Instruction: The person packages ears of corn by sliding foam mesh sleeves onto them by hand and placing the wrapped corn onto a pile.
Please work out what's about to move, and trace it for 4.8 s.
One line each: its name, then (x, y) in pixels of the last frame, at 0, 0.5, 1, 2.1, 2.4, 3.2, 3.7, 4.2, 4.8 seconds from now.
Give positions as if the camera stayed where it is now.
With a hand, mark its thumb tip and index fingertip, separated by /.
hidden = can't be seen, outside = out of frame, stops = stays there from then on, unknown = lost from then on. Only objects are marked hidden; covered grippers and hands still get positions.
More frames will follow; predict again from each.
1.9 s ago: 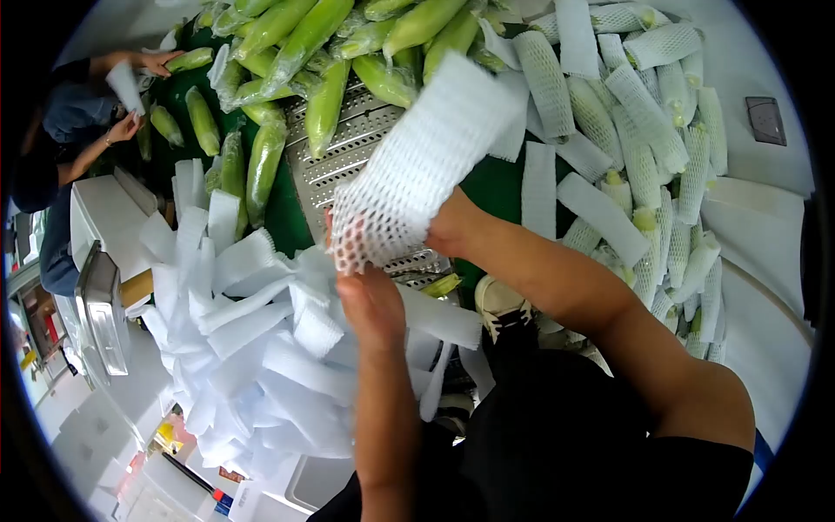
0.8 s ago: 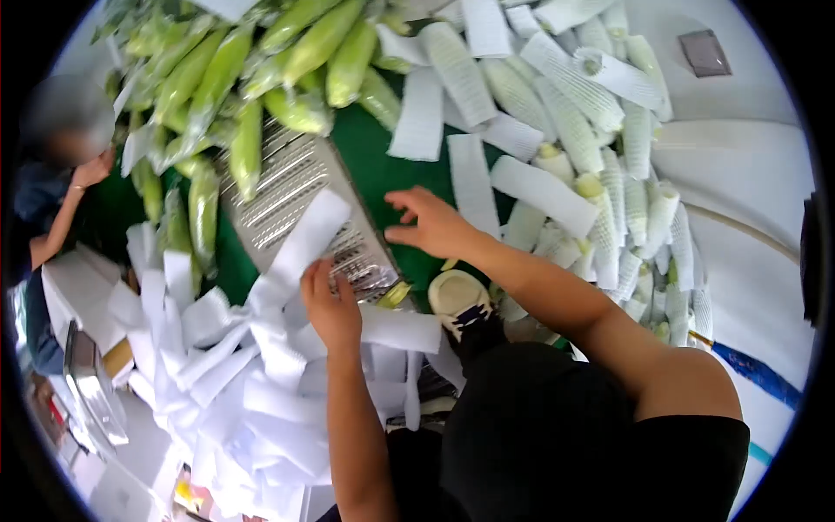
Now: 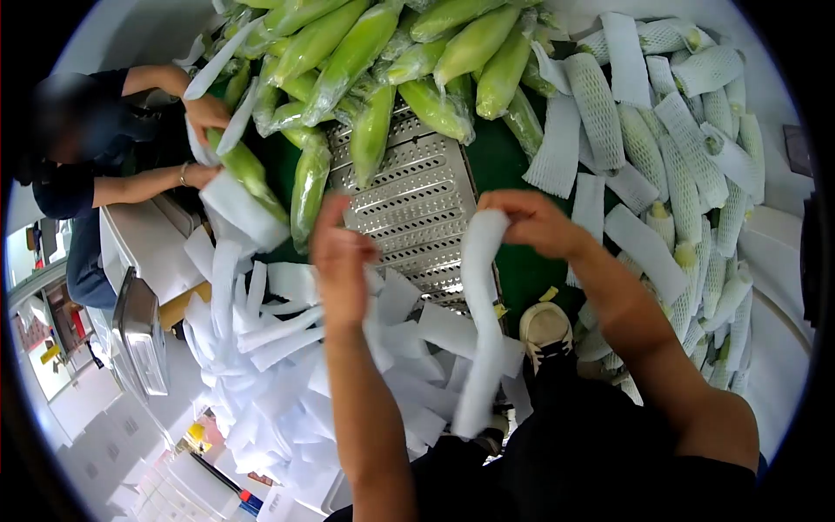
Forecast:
white foam mesh sleeve: (483, 320) (489, 305) (548, 321) (453, 245) (630, 216) stops
ear of corn: (311, 189) (314, 147) (423, 286) (455, 231) (630, 216) stops
white foam mesh sleeve: (454, 334) (454, 334) (454, 334) (454, 334) (454, 334) (427, 310) (419, 311) (352, 315) (468, 282)
ear of corn: hidden hidden hidden hidden (423, 266) (427, 333) (441, 327) (461, 341) (462, 315)
left hand: (334, 223)/(346, 206) (333, 160)/(296, 131) (450, 294)/(432, 273) (459, 294)/(446, 255) (459, 263)/(451, 245) (440, 315)/(420, 288) (410, 321)/(418, 311) (434, 343)/(431, 299) (446, 339)/(446, 332)
right hand: (499, 238)/(488, 229) (491, 241)/(484, 223) (428, 255)/(425, 262) (462, 263)/(453, 231) (554, 232)/(569, 202) (490, 367)/(455, 302) (491, 369)/(515, 346) (441, 281)/(445, 275) (481, 289)/(473, 288)

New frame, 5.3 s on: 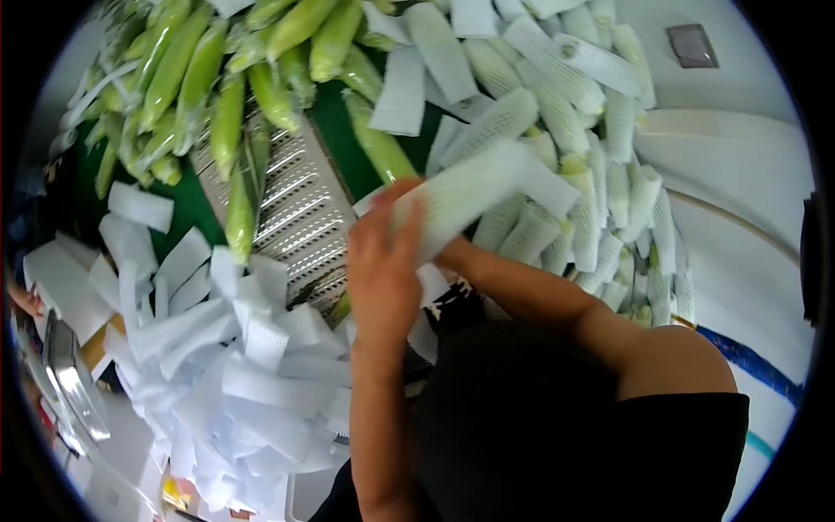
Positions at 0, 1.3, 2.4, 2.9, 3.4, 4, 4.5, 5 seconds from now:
white foam mesh sleeve: (463, 196) (611, 174) stops
white foam mesh sleeve: (431, 284) (399, 289) (414, 240) (681, 149) hidden hidden hidden hidden
ear of corn: (381, 141) (381, 141) (414, 240) (673, 146) hidden hidden hidden hidden
white foam mesh sleeve: (444, 144) (444, 144) (444, 144) (444, 144) (410, 189) (384, 259) (363, 294) (381, 207)
ear of corn: (244, 196) (244, 196) (244, 196) (244, 196) (241, 215) (291, 223) (315, 228) (343, 234)
left hand: (404, 246)/(417, 200) (350, 205)/(361, 213) (393, 246)/(395, 240) (460, 191)/(460, 164) (283, 155)/(256, 128) (269, 233)/(277, 196) (263, 272)/(290, 224) (282, 246)/(297, 224)
right hand: (404, 219)/(394, 194) (371, 207)/(381, 194) (426, 205)/(430, 203) (527, 131)/(502, 122) (412, 197)/(410, 180) (365, 255)/(361, 229) (330, 267)/(325, 248) (348, 195)/(347, 197)

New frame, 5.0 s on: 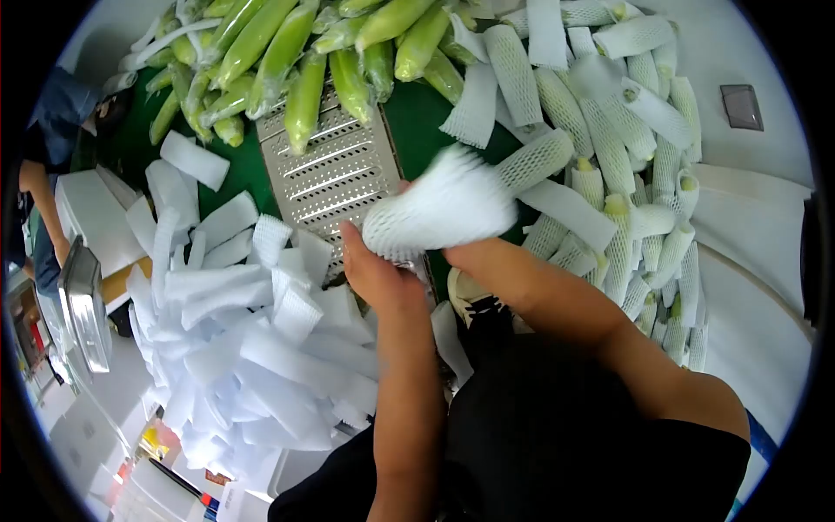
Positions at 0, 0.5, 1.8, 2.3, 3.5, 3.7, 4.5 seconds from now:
white foam mesh sleeve: (441, 209) (433, 194) (685, 161) stops
ear of corn: (395, 228) (444, 181) hidden hidden hidden hidden hidden
white foam mesh sleeve: (570, 213) (570, 213) (544, 201) (397, 147) (325, 310) (274, 259) (225, 154)
white foam mesh sleeve: (472, 104) (472, 104) (472, 104) (485, 83) (309, 281) (305, 269) (274, 175)
left hand: (344, 225)/(360, 208) (423, 198)/(412, 176) (425, 238)/(423, 229) (396, 240)/(386, 227) (241, 292)/(238, 275) (239, 329)/(242, 308) (231, 136)/(230, 132)
right hand: (413, 192)/(412, 193) (452, 191)/(430, 172) (580, 220)/(579, 201) (442, 143)/(437, 138) (368, 309)/(346, 291) (317, 295)/(296, 256) (242, 160)/(242, 109)

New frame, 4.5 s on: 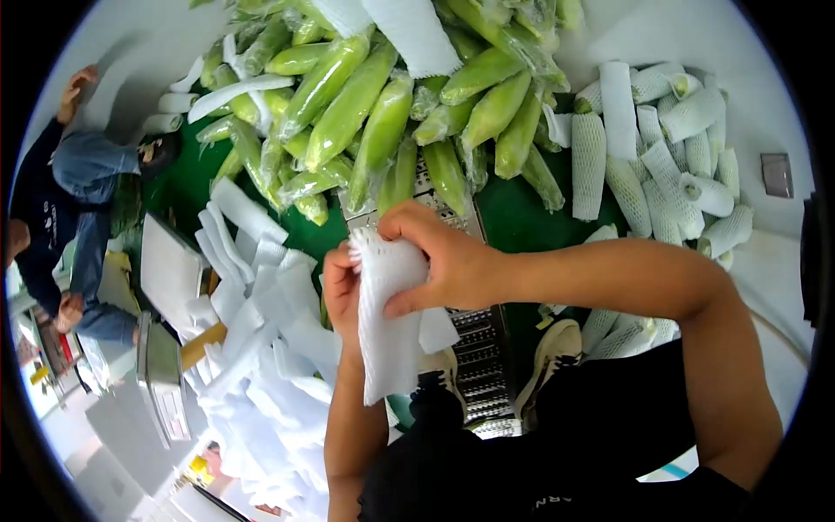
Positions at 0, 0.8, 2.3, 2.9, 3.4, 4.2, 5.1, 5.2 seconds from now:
white foam mesh sleeve: (389, 313) (410, 216) (680, 270) (680, 270) (680, 270) hidden hidden hidden
ear of corn: (398, 176) (393, 142) (680, 270) (680, 270) (680, 270) hidden hidden hidden
white foam mesh sleeve: (437, 329) (437, 329) (421, 333) (366, 268) (470, 327) (654, 242) stops
ear of corn: (382, 137) (382, 137) (382, 137) (382, 137) (440, 267) (653, 240) stops
white foam mesh sleeve: hidden hidden hidden (413, 307) (413, 307) (410, 311) (399, 332) (410, 329)
left hand: (364, 265)/(360, 258) (373, 175)/(375, 155) (399, 289)/(394, 284) (334, 211)/(341, 204) (409, 272)/(419, 266) (394, 294)/(387, 267) (399, 270)/(396, 261) (393, 269)/(390, 263)
right hand: (397, 308)/(383, 245) (415, 155)/(404, 163) (411, 301)/(408, 275) (397, 204)/(400, 202) (446, 265)/(441, 269) (478, 255)/(482, 248) (393, 283)/(405, 266) (397, 286)/(411, 266)

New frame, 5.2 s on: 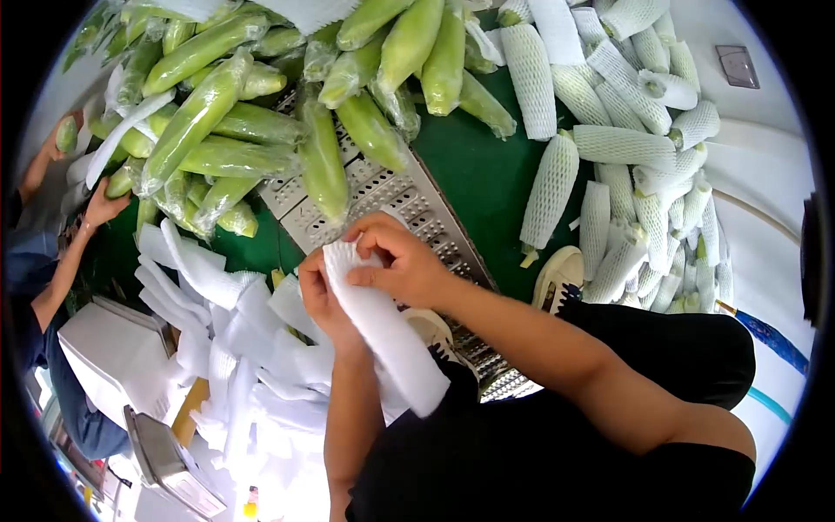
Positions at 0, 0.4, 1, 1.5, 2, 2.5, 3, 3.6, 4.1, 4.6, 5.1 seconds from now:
white foam mesh sleeve: (385, 326) (378, 320) (375, 195) (294, 195) (279, 305) (349, 239) (623, 115) stops
ear of corn: (322, 159) (322, 159) (325, 143) (354, 258) (344, 216) (348, 253) (623, 115) stops
white foam mesh sleeve: (557, 31) (557, 31) (557, 31) (557, 31) (557, 31) (557, 31) (557, 31) (440, 294) (419, 291) (383, 178) (403, 292)
ear of corn: (373, 132) (373, 132) (373, 132) (373, 132) (373, 132) (373, 132) (373, 132) (373, 132) (373, 132) (378, 113) (346, 176)
left hand: (342, 263)/(336, 256) (340, 303)/(341, 286) (307, 183)/(312, 179) (305, 231)/(298, 218) (304, 235)/(311, 210) (336, 191)/(333, 173) (465, 191)/(472, 171) (413, 227)/(398, 188) (388, 238)/(389, 239) (365, 129)/(353, 107) (368, 226)/(368, 211)
right hand: (352, 283)/(360, 252) (342, 262)/(345, 262) (355, 174)/(356, 174) (384, 198)/(372, 213) (373, 212)/(364, 216) (373, 203)/(383, 162) (561, 93)/(571, 84) (409, 227)/(403, 190) (434, 251)/(423, 232) (405, 139)/(399, 126) (386, 181)/(373, 201)

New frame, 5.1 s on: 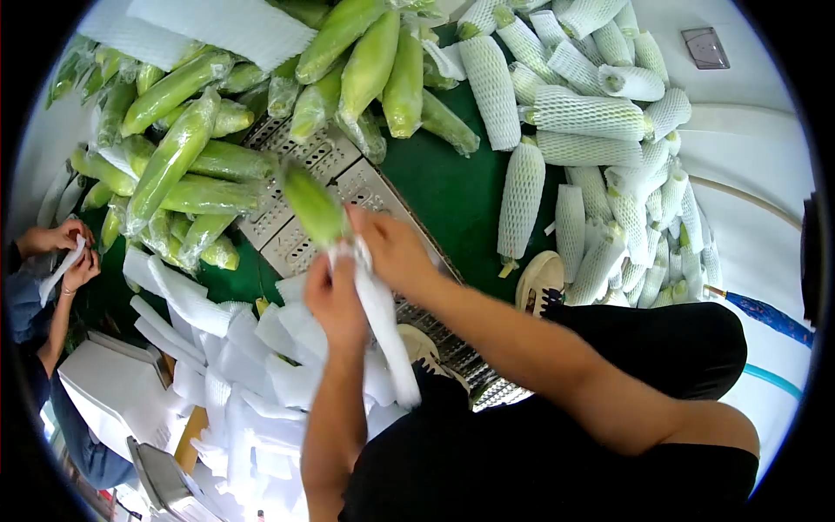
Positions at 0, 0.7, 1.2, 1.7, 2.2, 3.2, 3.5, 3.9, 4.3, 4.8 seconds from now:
white foam mesh sleeve: (378, 313) (245, 312) (514, 244) hidden hidden hidden hidden hidden hidden hidden
ear of corn: (316, 206) (247, 287) (509, 236) hidden hidden hidden hidden hidden hidden hidden
white foam mesh sleeve: (445, 60) (445, 60) (445, 60) (478, 37) (409, 329) (471, 299) (406, 279) (611, 79) (658, 33) (658, 33)
ear of corn: (369, 65) (369, 65) (369, 65) (369, 65) (369, 65) (435, 264) (411, 284) (603, 73) (658, 33) (658, 33)
white foam mesh sleeve: (295, 290) (295, 290) (295, 290) (295, 290) (295, 290) (295, 290) (295, 290) (363, 273) (418, 316) (415, 274)
left hand: (340, 253)/(339, 238) (241, 281)/(237, 267) (404, 223)/(412, 202) (393, 245)/(385, 227) (371, 271)/(358, 259) (403, 267)/(406, 251) (355, 229)/(354, 226) (347, 285)/(340, 252) (398, 295)/(387, 240) (388, 259)/(379, 245)
right hand: (352, 209)/(343, 229) (242, 250)/(248, 250) (466, 170)/(440, 147) (491, 29)/(498, 25) (378, 286)/(359, 246) (446, 239)/(432, 252) (388, 216)/(386, 223) (655, 126)/(616, 92) (396, 276)/(382, 230) (429, 260)/(434, 237)

